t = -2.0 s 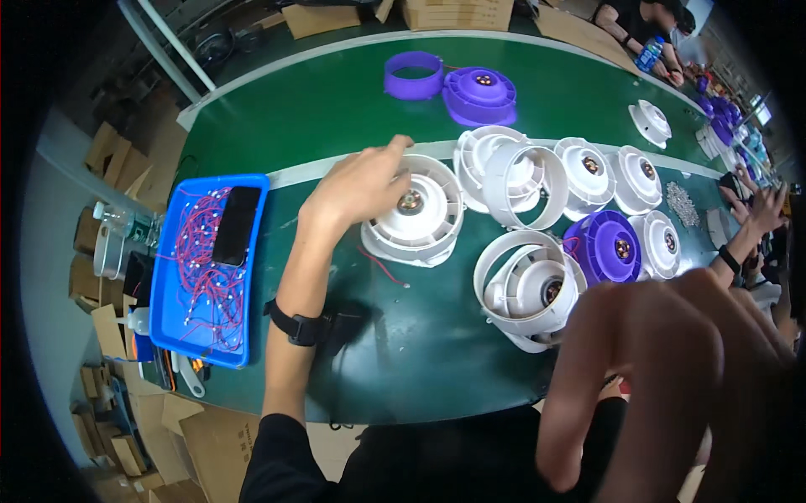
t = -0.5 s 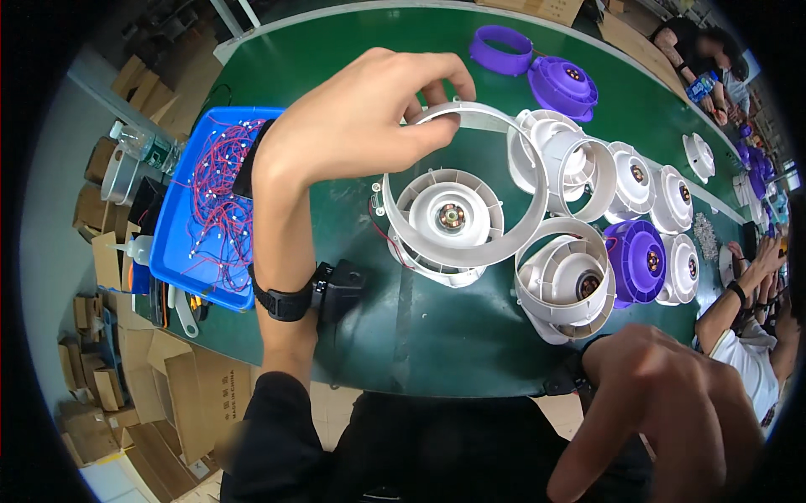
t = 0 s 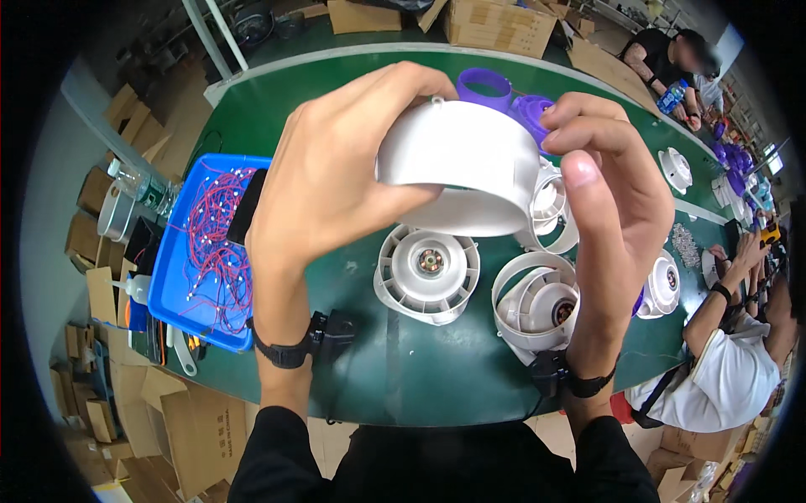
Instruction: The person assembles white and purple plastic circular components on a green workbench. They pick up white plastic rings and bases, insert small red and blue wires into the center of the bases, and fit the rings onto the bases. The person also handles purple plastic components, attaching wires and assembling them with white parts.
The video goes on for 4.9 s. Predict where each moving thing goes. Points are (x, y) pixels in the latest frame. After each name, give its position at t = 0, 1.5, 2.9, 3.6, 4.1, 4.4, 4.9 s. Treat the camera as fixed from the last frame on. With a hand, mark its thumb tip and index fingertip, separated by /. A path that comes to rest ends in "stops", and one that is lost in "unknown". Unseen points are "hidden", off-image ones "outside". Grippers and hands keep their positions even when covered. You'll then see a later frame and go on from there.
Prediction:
white plastic ring with wire: (458, 167) (530, 201) (529, 141) (502, 169) (511, 179) stops
left hand: (419, 171)/(443, 96) (518, 135)/(479, 155) (515, 179)/(486, 63) (446, 122)/(434, 53) (445, 120)/(448, 101) (449, 128)/(448, 113) (446, 123)/(448, 109)
right hand: (570, 165)/(544, 147) (633, 162)/(588, 195) (579, 139)/(591, 89) (556, 151)/(560, 91) (547, 156)/(556, 105) (542, 154)/(553, 109) (535, 159)/(558, 114)

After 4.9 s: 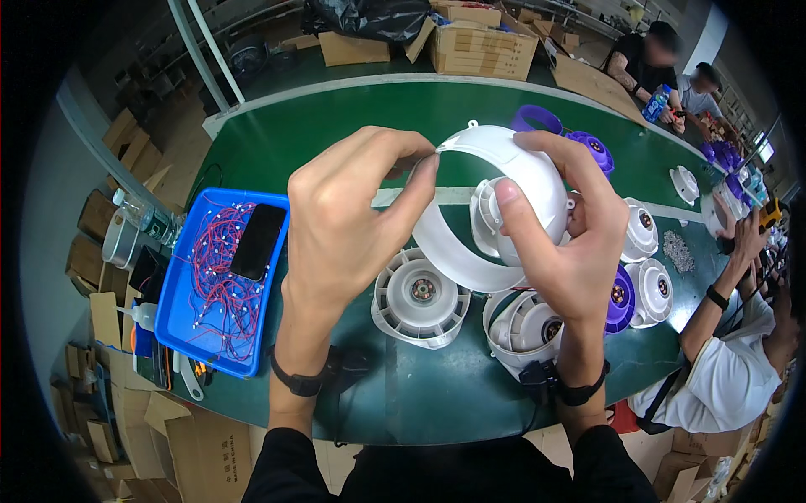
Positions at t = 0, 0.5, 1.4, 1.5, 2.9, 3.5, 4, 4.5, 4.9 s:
white plastic ring with wire: (486, 209) (492, 212) (489, 193) (488, 193) (480, 197) (481, 198) (479, 199) (476, 197) (468, 196)
left hand: (421, 163)/(422, 151) (418, 170)/(419, 157) (430, 129)/(439, 116) (433, 131)/(445, 113) (427, 144)/(447, 113) (422, 145)/(450, 115) (428, 151)/(449, 114) (374, 128)/(407, 124) (464, 202)/(453, 138)
right hand: (504, 189)/(524, 144) (513, 197)/(525, 146) (516, 186)/(532, 137) (524, 187)/(534, 131) (527, 183)/(530, 129) (521, 187)/(526, 140) (516, 194)/(526, 144) (519, 177)/(524, 135) (469, 257)/(475, 161)

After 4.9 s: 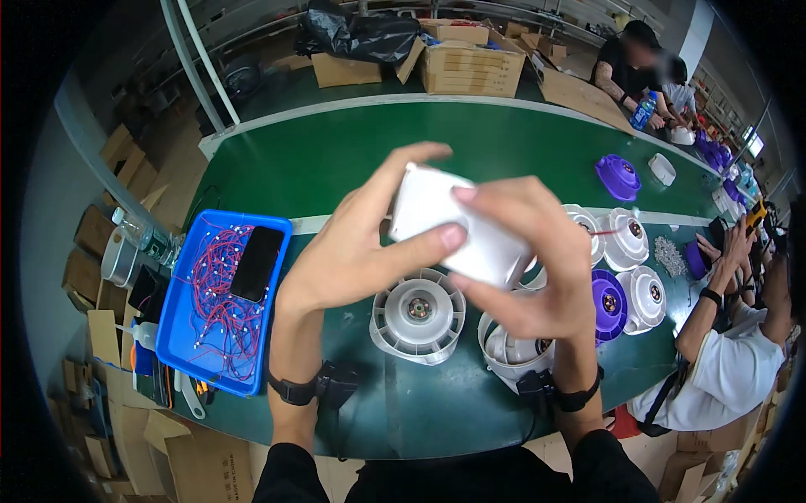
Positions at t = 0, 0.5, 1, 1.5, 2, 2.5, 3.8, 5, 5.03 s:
white plastic ring with wire: (461, 226) (363, 168) (458, 189) stops
white round motor base: (418, 316) (418, 316) (424, 314) (362, 254) (367, 197) stops
white plastic ring with wire: (514, 342) (514, 342) (514, 342) (514, 342) (514, 342) (517, 334) (372, 233) (364, 225) (364, 224)
left hand: (457, 227)/(446, 165) (358, 188)/(345, 185) (408, 273)/(417, 251) (325, 235)/(331, 227) (306, 171)/(300, 142) (482, 342)/(476, 324) (329, 208)/(347, 210) (352, 214)/(341, 203) (351, 214)/(341, 203)
right hand: (463, 276)/(467, 191) (459, 293)/(442, 236) (471, 298)/(455, 256) (479, 291)/(460, 263) (484, 282)/(464, 259) (513, 273)/(496, 248) (411, 194)/(394, 203) (392, 193)/(388, 184) (393, 192)/(387, 185)

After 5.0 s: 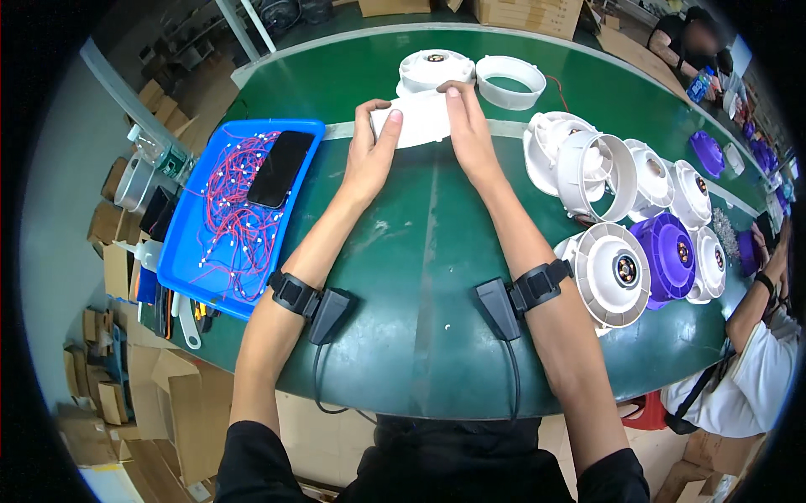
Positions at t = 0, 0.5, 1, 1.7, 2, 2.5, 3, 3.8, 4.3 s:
white plastic ring with wire: (413, 118) (401, 120) (418, 125) (411, 107) (412, 107) (403, 108) (424, 107) (419, 106) (419, 101)
left hand: (397, 113)/(385, 107) (385, 110)/(372, 99) (408, 122)/(392, 95) (377, 114)/(362, 99) (370, 118)/(379, 102) (383, 115)/(363, 95) (378, 116)/(372, 91) (382, 114)/(366, 89) (369, 110)/(367, 89)
right hand: (448, 90)/(440, 88) (418, 109)/(428, 84) (469, 86)/(445, 82) (417, 105)/(438, 81) (457, 86)/(428, 90) (416, 109)/(431, 83) (474, 82)/(436, 94) (466, 94)/(437, 96) (465, 95)/(437, 99)

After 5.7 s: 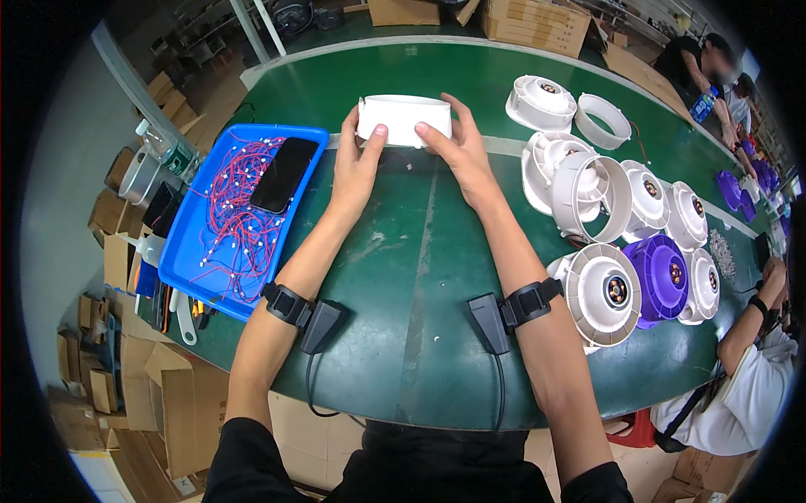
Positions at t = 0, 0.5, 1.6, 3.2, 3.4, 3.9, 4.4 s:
white plastic ring with wire: (404, 121) (406, 123) (396, 113) (409, 134) (405, 136) (406, 94) (411, 79)
left hand: (367, 122)/(365, 107) (383, 124)/(375, 111) (362, 122)/(370, 111) (393, 134)/(372, 116) (407, 147)/(370, 115) (409, 122)/(389, 110) (589, 322)/(637, 269)
right hand: (416, 127)/(443, 99) (419, 123)/(444, 92) (460, 103)/(446, 94) (451, 108)/(446, 94) (452, 109)/(449, 99) (447, 129)/(474, 100) (418, 155)/(414, 152)

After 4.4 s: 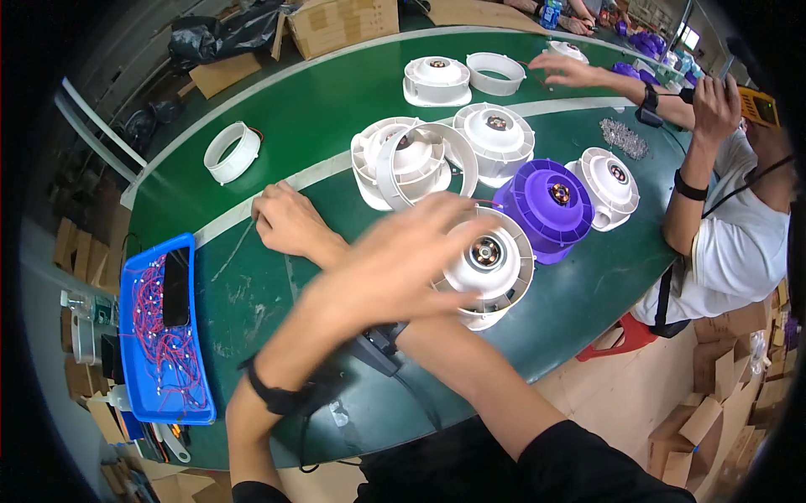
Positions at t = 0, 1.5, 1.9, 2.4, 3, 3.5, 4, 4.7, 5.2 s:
white round motor base: (485, 262) (328, 62) (326, 116) (276, 126) stops
white plastic ring with wire: (427, 165) (427, 165) (427, 165) (427, 165) (427, 165) (427, 165) (427, 165) (427, 165) (422, 131)
left hand: (471, 295)/(494, 220) (333, 58)/(296, 24) (344, 122)/(318, 69) (309, 131)/(302, 106) (221, 244)/(210, 268) (283, 190)/(281, 193) (272, 201)/(272, 201) (311, 186)/(317, 167) (393, 187)/(375, 165)
right hand: (265, 218)/(262, 216) (257, 230)/(255, 223) (260, 211)/(251, 191) (261, 234)/(259, 208) (270, 218)/(266, 219) (276, 196)/(283, 193) (264, 205)/(270, 203) (265, 209)/(264, 207) (262, 212)/(259, 217)

